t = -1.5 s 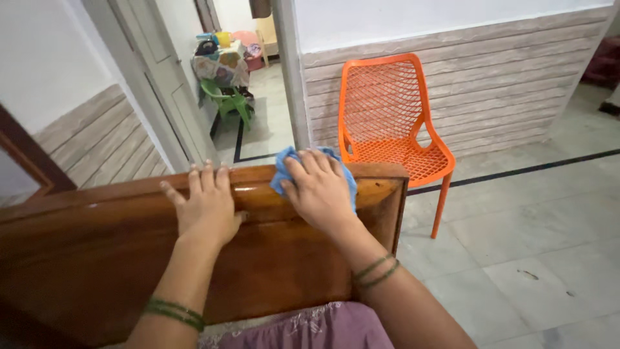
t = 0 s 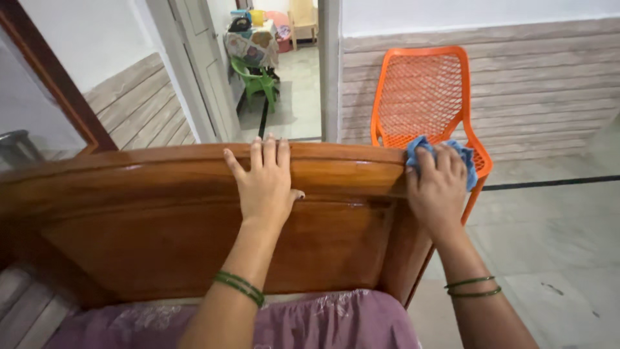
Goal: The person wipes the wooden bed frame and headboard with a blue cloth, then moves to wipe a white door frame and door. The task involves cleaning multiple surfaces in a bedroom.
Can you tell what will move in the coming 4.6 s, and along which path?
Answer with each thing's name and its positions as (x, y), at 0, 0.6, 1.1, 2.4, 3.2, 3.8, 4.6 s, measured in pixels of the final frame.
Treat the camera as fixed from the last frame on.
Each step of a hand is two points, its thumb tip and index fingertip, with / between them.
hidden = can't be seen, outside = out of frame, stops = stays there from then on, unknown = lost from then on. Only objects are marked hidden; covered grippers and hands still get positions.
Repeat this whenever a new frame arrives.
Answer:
blue cleaning cloth: (441, 159) (319, 157) (255, 153) (445, 178) (439, 247) (446, 233) (449, 224)
left hand: (299, 195)/(280, 141) (228, 200)/(197, 150) (213, 177)/(202, 147) (398, 204)/(405, 160) (438, 220)/(445, 169) (439, 225)/(440, 178) (438, 222)/(438, 175)
right hand: (409, 168)/(421, 149) (275, 175)/(281, 150) (229, 169)/(220, 149) (417, 194)/(431, 175) (439, 244)/(443, 233) (446, 234)/(452, 220) (447, 222)/(452, 213)

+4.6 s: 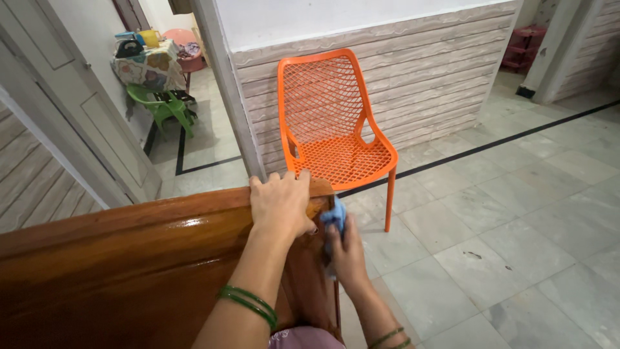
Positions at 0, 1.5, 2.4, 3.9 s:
blue cleaning cloth: (333, 225) (290, 178) (325, 184) (318, 189)
left hand: (312, 232)/(303, 179) (260, 222)/(239, 141) (272, 232)/(246, 161) (306, 232)/(281, 184)
right hand: (330, 224)/(334, 212) (280, 185)/(287, 171) (322, 199)/(322, 186) (323, 174)/(327, 169)

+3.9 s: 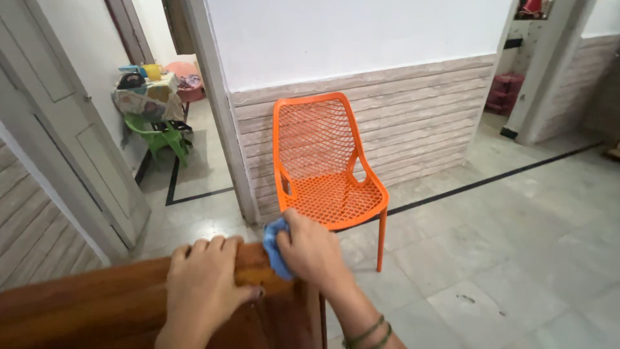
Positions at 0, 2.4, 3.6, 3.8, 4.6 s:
blue cleaning cloth: (278, 246) hidden (172, 111) (170, 86) outside
left hand: (258, 294)/(239, 240) (233, 279)/(233, 272) (154, 107)/(162, 87) (156, 69)/(167, 56) (147, 2)/outside
right hand: (283, 232)/(289, 224) (244, 262)/(227, 255) (193, 124)/(173, 95) (182, 107)/(171, 95) outside

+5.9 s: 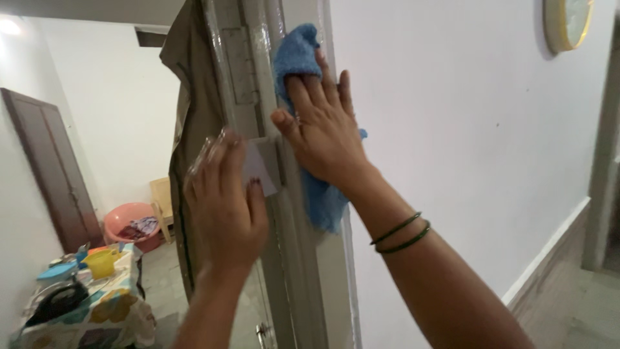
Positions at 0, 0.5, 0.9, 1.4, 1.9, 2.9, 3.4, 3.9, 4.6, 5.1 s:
blue cleaning cloth: (310, 116) (358, 168) (344, 74) (353, 196) (331, 51) (296, 292) (280, 172) (318, 243) (337, 312) (325, 274)
left hand: (254, 185)/(240, 143) (305, 132)/(303, 104) (292, 131)/(287, 107) (290, 144)/(287, 119) (286, 145)/(285, 120) (240, 291)/(266, 251) (263, 276)/(271, 244) (262, 270)/(268, 243) (284, 269)/(266, 240) (280, 258)/(267, 231)
right hand: (275, 120)/(291, 84) (330, 185)/(340, 149) (306, 91)/(318, 43) (328, 223)/(336, 195) (289, 38)/(298, 4) (280, 303)/(281, 281) (265, 190)/(268, 170) (306, 247)/(304, 244) (326, 331)/(330, 332) (309, 293)/(315, 289)

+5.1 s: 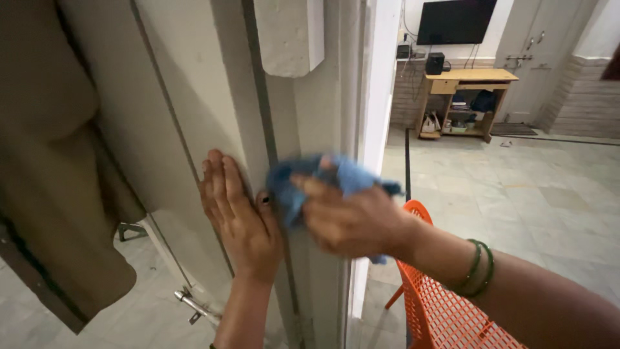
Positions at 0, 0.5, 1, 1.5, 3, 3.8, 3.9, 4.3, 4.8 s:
blue cleaning cloth: (325, 192) (318, 155) (343, 126) (334, 133) outside outside outside outside outside
left hand: (259, 191)/(226, 159) (254, 176)/(221, 144) (259, 159)/(230, 128) (267, 131)/(225, 86) (312, 42)/outside outside outside outside outside
right hand: (311, 219)/(316, 212) (309, 191)/(308, 185) (310, 150)/(312, 129) (307, 139)/(321, 103) outside outside outside unknown

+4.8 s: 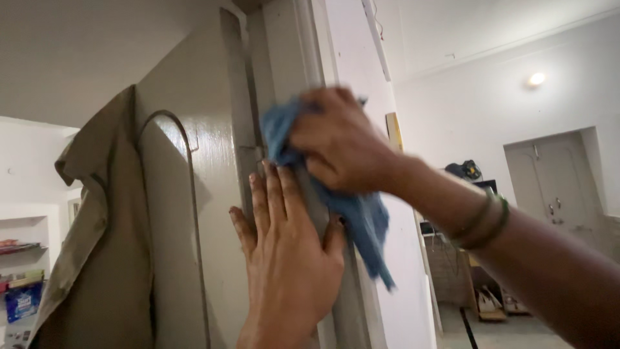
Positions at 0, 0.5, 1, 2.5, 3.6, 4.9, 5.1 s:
blue cleaning cloth: (329, 170) (311, 92) (335, 193) (298, 82) (285, 87) (275, 76) (276, 99)
left hand: (337, 224)/(273, 169) (330, 226)/(275, 172) (318, 247)/(270, 187) (290, 247)/(251, 202) (281, 247)/(243, 202) (231, 220)/(211, 169) (233, 224)/(208, 169)
right hand: (310, 156)/(288, 141) (278, 65)/(267, 37) (294, 190)/(284, 175) (239, 62)/(244, 33) (228, 58)/(244, 28) (246, 64)/(242, 29) (232, 97)/(233, 66)

